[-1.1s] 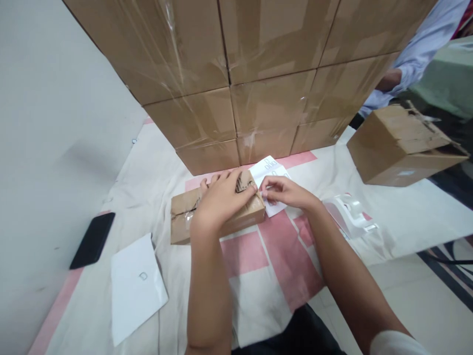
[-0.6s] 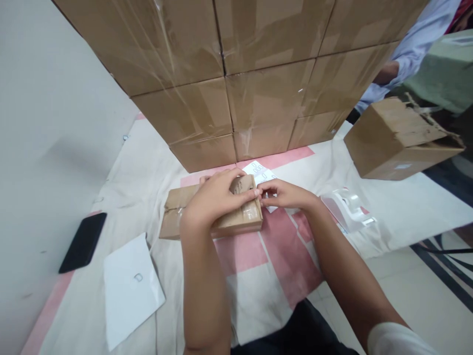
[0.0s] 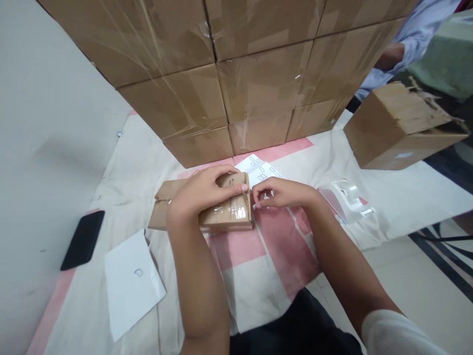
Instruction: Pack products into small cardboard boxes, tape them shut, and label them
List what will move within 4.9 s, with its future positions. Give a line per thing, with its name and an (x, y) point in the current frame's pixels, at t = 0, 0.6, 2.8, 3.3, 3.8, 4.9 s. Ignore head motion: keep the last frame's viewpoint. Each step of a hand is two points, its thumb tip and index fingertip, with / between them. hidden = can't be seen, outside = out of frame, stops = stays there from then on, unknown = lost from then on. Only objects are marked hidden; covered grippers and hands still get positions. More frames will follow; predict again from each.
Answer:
small taped cardboard box: (203, 205) (207, 203) (439, 176) (391, 125) (310, 120) hidden
small open cardboard box with torn flaps: hidden hidden hidden hidden (142, 114) (129, 165)
left hand: (244, 186)/(242, 179) (247, 190)/(243, 179) (196, 169)/(199, 173) (194, 168)/(198, 171) (183, 163)/(190, 169) (143, 173)/(102, 202)
right hand: (256, 207)/(259, 209) (250, 204)/(259, 197) (405, 208)/outside (372, 169)/(435, 149) (247, 141)/(253, 142) (62, 135)/(70, 128)

